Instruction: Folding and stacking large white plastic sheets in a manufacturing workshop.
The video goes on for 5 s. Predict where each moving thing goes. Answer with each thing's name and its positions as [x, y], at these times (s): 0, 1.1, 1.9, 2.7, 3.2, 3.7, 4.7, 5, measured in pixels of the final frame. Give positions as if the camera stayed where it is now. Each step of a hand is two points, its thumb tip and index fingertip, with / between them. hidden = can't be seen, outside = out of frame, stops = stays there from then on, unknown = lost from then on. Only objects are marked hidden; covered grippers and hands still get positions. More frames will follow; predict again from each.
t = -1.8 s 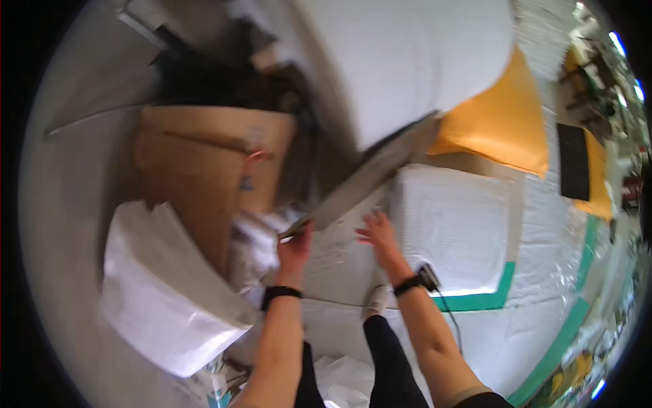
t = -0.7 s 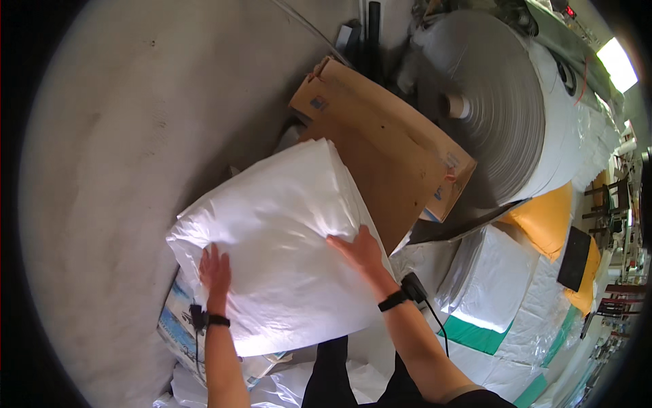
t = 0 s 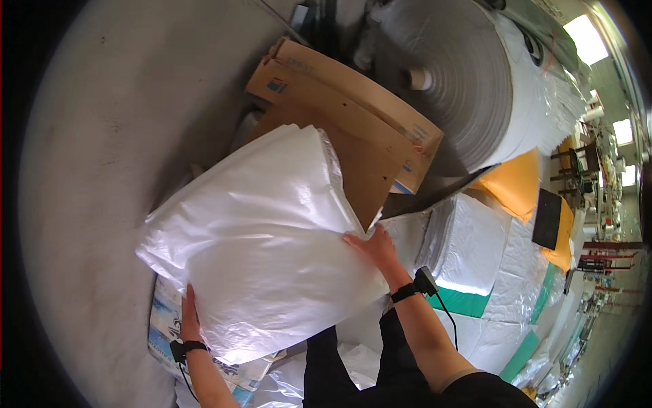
stack of folded white plastic sheets: [265, 247] [507, 243] [478, 258] [477, 244] stops
large white plastic sheet: hidden hidden hidden hidden hidden [275, 388] [275, 388] outside
left hand: [188, 285]/[191, 281] [420, 279]/[408, 274] [464, 233]/[453, 228] [442, 235]/[431, 225] [399, 361]/[388, 355] [396, 407]/[394, 405] outside outside
right hand: [345, 237]/[376, 223] [537, 291]/[542, 280] [502, 266]/[498, 270] [484, 269]/[497, 263] [474, 271]/[476, 265] [466, 333]/[467, 332] [404, 332]/[405, 323] [386, 358]/[389, 349]

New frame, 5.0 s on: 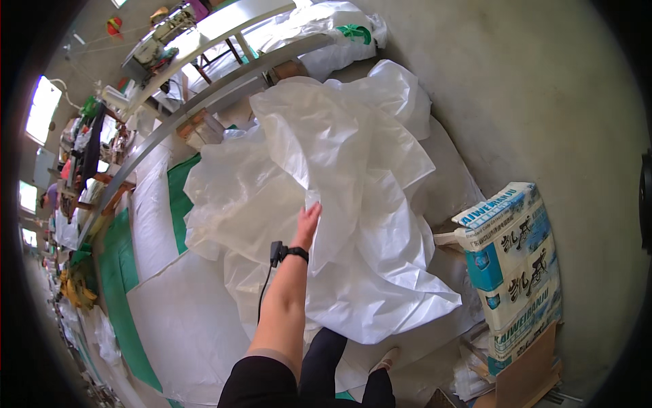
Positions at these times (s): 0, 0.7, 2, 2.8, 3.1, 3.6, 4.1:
large white plastic sheet: [324, 168] [307, 198] outside hidden outside hidden hidden
left hand: [316, 206]/[312, 199] [217, 319]/[246, 300] unknown
right hand: [414, 399]/[412, 400] [417, 362]/[413, 360] outside unknown

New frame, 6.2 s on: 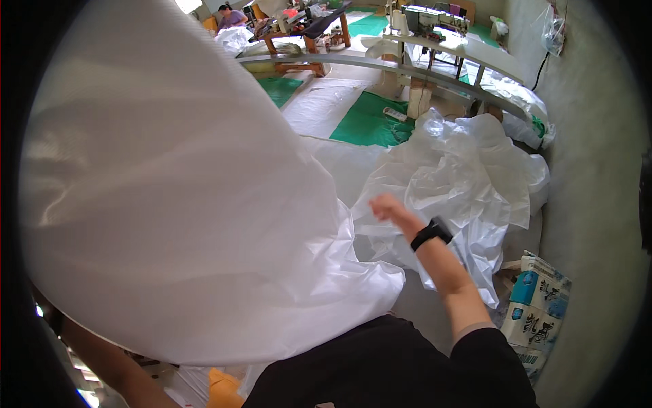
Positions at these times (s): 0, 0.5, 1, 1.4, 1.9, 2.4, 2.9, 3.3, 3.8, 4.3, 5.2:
large white plastic sheet: hidden [186, 239] [211, 263] [224, 291] [281, 288] [317, 297] [295, 292] [311, 286] [344, 263] [261, 278] [252, 266]
right hand: [359, 203]/[365, 207] [335, 202]/[337, 207] [394, 213]/[393, 215] [403, 157]/[399, 159] [344, 260]/[338, 258] [467, 306]/[457, 301] [406, 381]/[402, 366] [415, 379]/[398, 374] [344, 181]/[346, 175] [289, 134]/[286, 126] [369, 187]/[367, 185]

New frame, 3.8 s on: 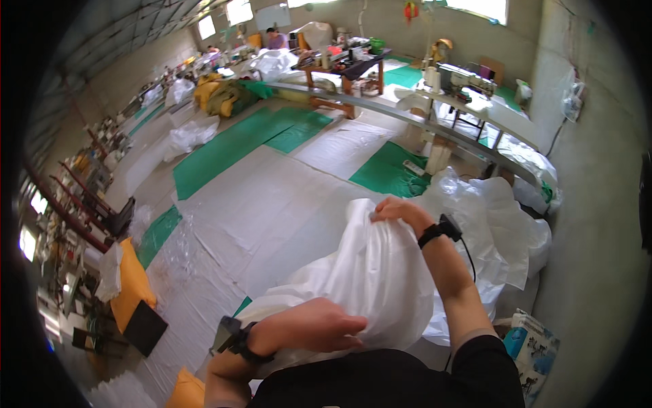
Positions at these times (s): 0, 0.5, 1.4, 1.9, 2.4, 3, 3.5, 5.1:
large white plastic sheet: [362, 286] [289, 278] [275, 270] [313, 296] [284, 310] [275, 302] [349, 281] [292, 289]
left hand: [358, 348]/[348, 336] [218, 285]/[215, 290] [102, 293]/[110, 296] [105, 274]/[115, 279] unknown
right hand: [373, 217]/[375, 212] [346, 162]/[343, 155] [395, 225]/[393, 223] [477, 240]/[474, 238] [436, 289]/[430, 259] [442, 222]/[435, 218] [474, 211]/[468, 205] [410, 256]/[404, 257]

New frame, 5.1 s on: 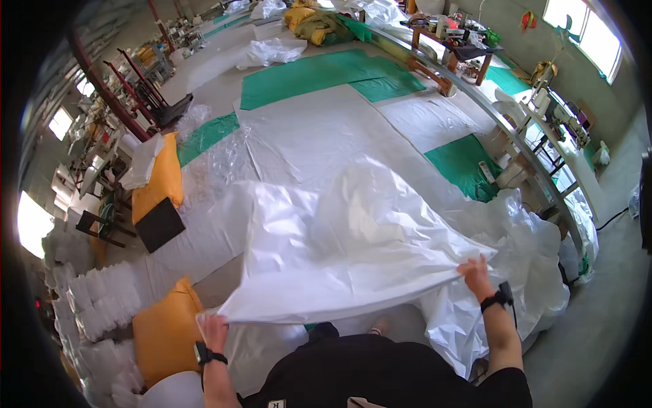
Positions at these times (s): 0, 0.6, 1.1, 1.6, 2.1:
large white plastic sheet: [346, 250] [348, 200] [399, 282] [402, 315] [415, 321]
left hand: [221, 316]/[221, 316] [175, 266]/[178, 269] [308, 247]/[311, 242] [341, 259]/[345, 256] [406, 267]/[417, 245]
right hand: [466, 263]/[461, 261] [517, 216]/[516, 211] [420, 206]/[416, 207] [394, 287]/[397, 287] [441, 311]/[443, 311]

